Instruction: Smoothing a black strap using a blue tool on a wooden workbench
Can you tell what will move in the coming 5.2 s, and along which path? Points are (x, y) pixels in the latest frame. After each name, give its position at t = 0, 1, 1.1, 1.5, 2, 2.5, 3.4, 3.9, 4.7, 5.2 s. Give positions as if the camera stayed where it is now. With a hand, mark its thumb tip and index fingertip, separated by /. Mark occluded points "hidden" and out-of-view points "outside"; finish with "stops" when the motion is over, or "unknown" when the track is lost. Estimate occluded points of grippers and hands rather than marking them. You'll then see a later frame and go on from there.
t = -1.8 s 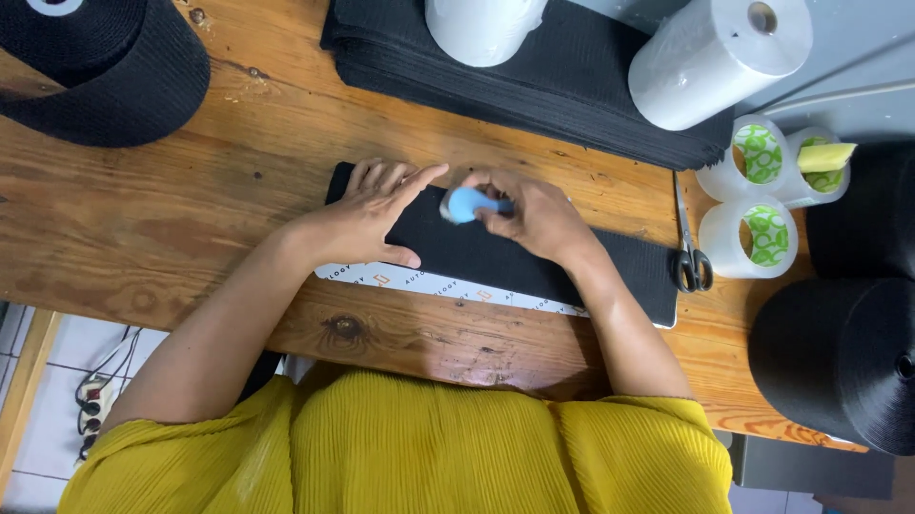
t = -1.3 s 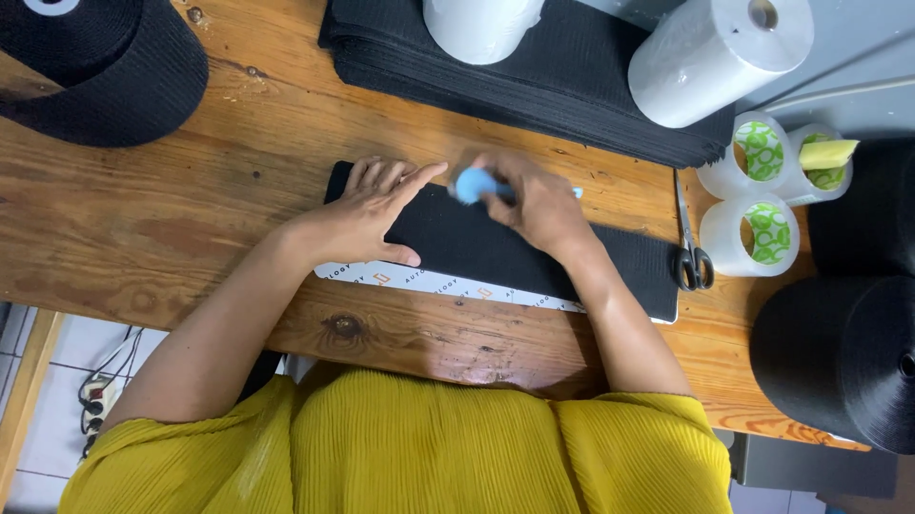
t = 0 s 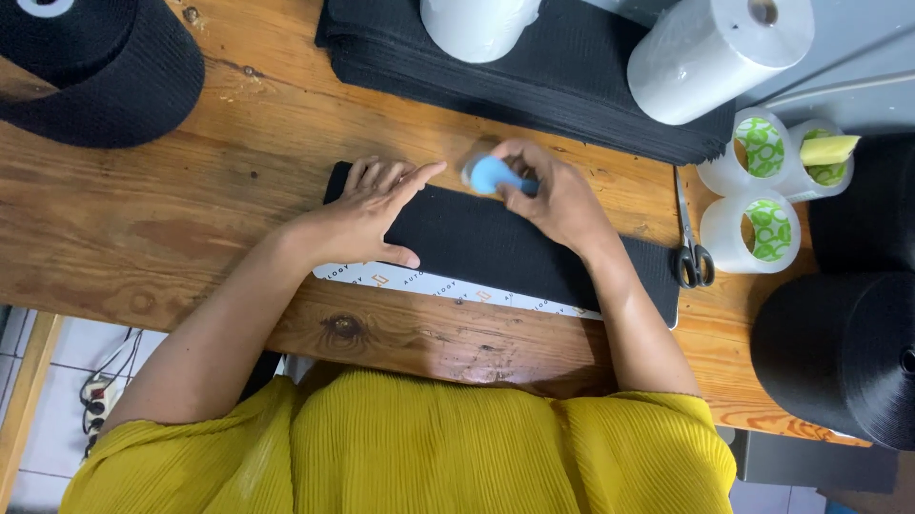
small blue scrub brush: (502, 177) (550, 127) (548, 129) (539, 132) (526, 137) (523, 135) (526, 135) (466, 216) (475, 169) (475, 173)
left hand: (419, 270)/(437, 169) (481, 226)/(507, 186) (496, 222)/(519, 182) (437, 171)/(382, 135) (388, 150)/(341, 82) (440, 179)/(432, 157) (436, 156)/(448, 95) (410, 263)/(402, 176) (412, 266)/(405, 177) (410, 270)/(404, 160)
right hand: (499, 193)/(493, 154) (554, 144)/(561, 140) (555, 144)/(561, 140) (545, 145)/(552, 141) (533, 149)/(537, 142) (538, 143)/(533, 130) (524, 151)/(533, 132) (457, 221)/(468, 206) (463, 178)/(479, 160) (460, 181)/(483, 170)

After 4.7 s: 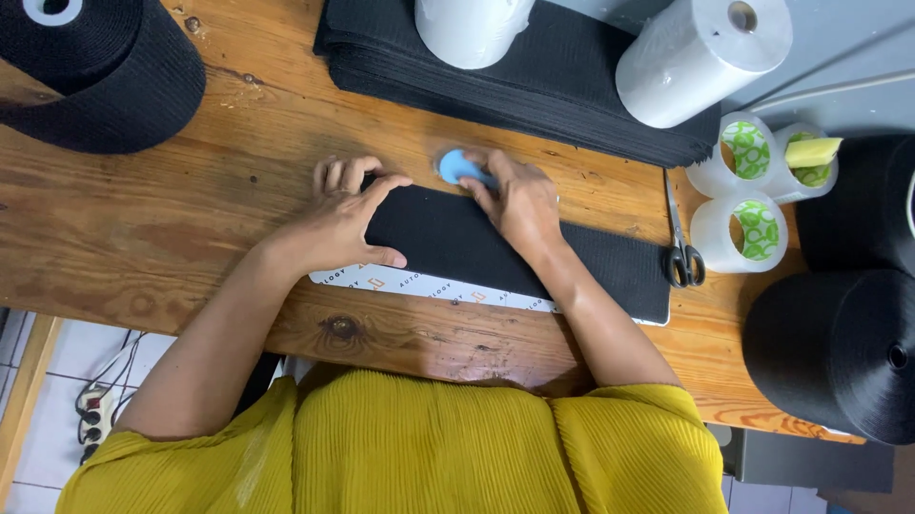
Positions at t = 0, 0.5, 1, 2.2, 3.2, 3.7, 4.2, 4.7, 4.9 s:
small blue scrub brush: (469, 171) (469, 174) (453, 189) (459, 205) (450, 206) (457, 189) (435, 235) (447, 195) (432, 223)
right hand: (457, 180)/(473, 162) (454, 183)/(476, 172) (443, 199)/(455, 179) (461, 220)/(468, 201) (447, 214)/(451, 199) (447, 201)/(461, 187) (427, 247)/(423, 224) (442, 204)/(448, 188) (427, 236)/(422, 214)

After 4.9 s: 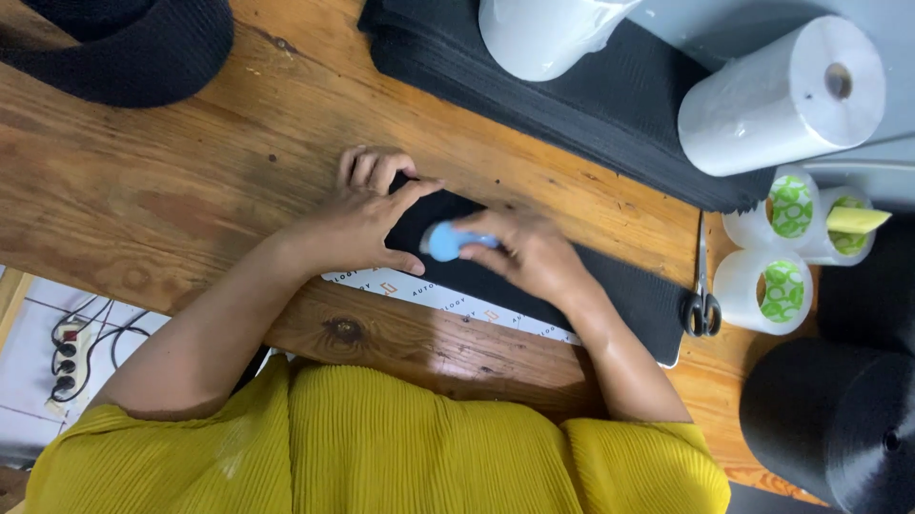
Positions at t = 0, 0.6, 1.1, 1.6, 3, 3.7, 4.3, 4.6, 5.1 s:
small blue scrub brush: (459, 240) (490, 186) (463, 211) (503, 172) (486, 251) (472, 222) (507, 180) (495, 189) (511, 216)
right hand: (452, 252)/(450, 228) (482, 199)/(504, 192) (452, 221)/(475, 215) (497, 187)/(512, 169) (484, 256)/(473, 231) (463, 230)/(465, 204) (494, 191)/(507, 174) (489, 200)/(501, 186) (509, 228)/(506, 200)

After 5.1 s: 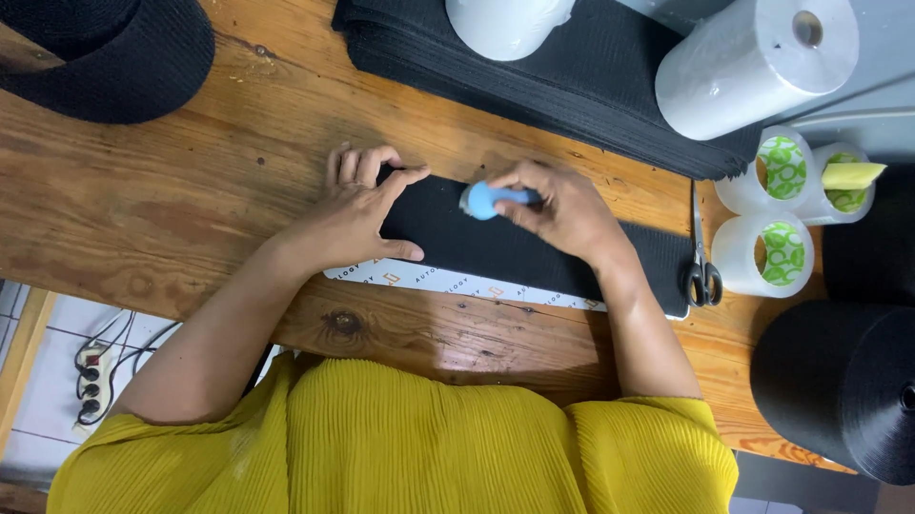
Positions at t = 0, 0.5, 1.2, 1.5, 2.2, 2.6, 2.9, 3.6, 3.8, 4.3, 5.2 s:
small blue scrub brush: (495, 198) (481, 237) (441, 215) (450, 209) (444, 208) (445, 220) (464, 223) (482, 229) (478, 300) (490, 268) (502, 152)
right hand: (493, 211)/(488, 184) (480, 246)/(465, 224) (431, 221)/(436, 203) (439, 220)/(448, 203) (436, 215)/(439, 201) (435, 230)/(436, 205) (458, 235)/(452, 212) (478, 242)/(468, 219) (471, 305)/(449, 287) (480, 277)/(468, 260) (496, 164)/(500, 139)

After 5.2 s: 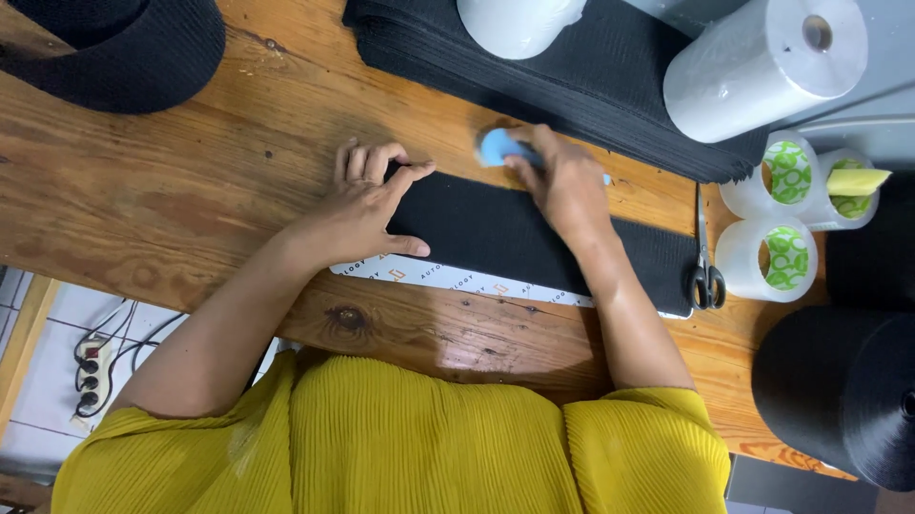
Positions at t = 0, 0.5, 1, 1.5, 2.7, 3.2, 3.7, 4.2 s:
small blue scrub brush: (510, 150) (478, 172) (481, 192) (502, 143) (481, 183) (484, 188) (479, 229) (476, 225)
right hand: (503, 162)/(508, 138) (465, 177)/(471, 159) (476, 203)/(477, 181) (495, 156)/(501, 133) (473, 195)/(488, 179) (480, 204)/(488, 183) (477, 239)/(477, 221) (470, 231)/(472, 215)

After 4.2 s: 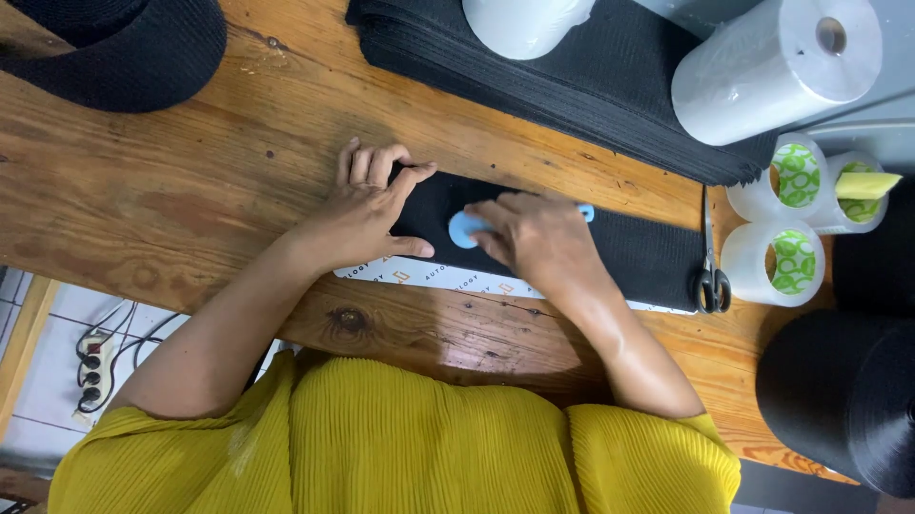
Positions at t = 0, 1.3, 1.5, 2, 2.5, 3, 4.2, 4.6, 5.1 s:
small blue scrub brush: (479, 227) (464, 172) (454, 205) (456, 186) (478, 165) (485, 168) (479, 167) (479, 164) (483, 180)
left hand: (433, 256)/(426, 176) (433, 260)/(426, 173) (436, 257)/(430, 163) (436, 256)/(431, 151) (436, 258)/(429, 147) (437, 257)/(430, 151) (434, 255)/(436, 160) stops
right hand: (474, 233)/(475, 217) (457, 179)/(464, 162) (443, 208)/(443, 189) (445, 194)/(458, 180) (467, 173)/(478, 157) (474, 179)/(485, 159) (463, 170)/(474, 154) (469, 169)/(479, 153) (477, 194)/(481, 173)

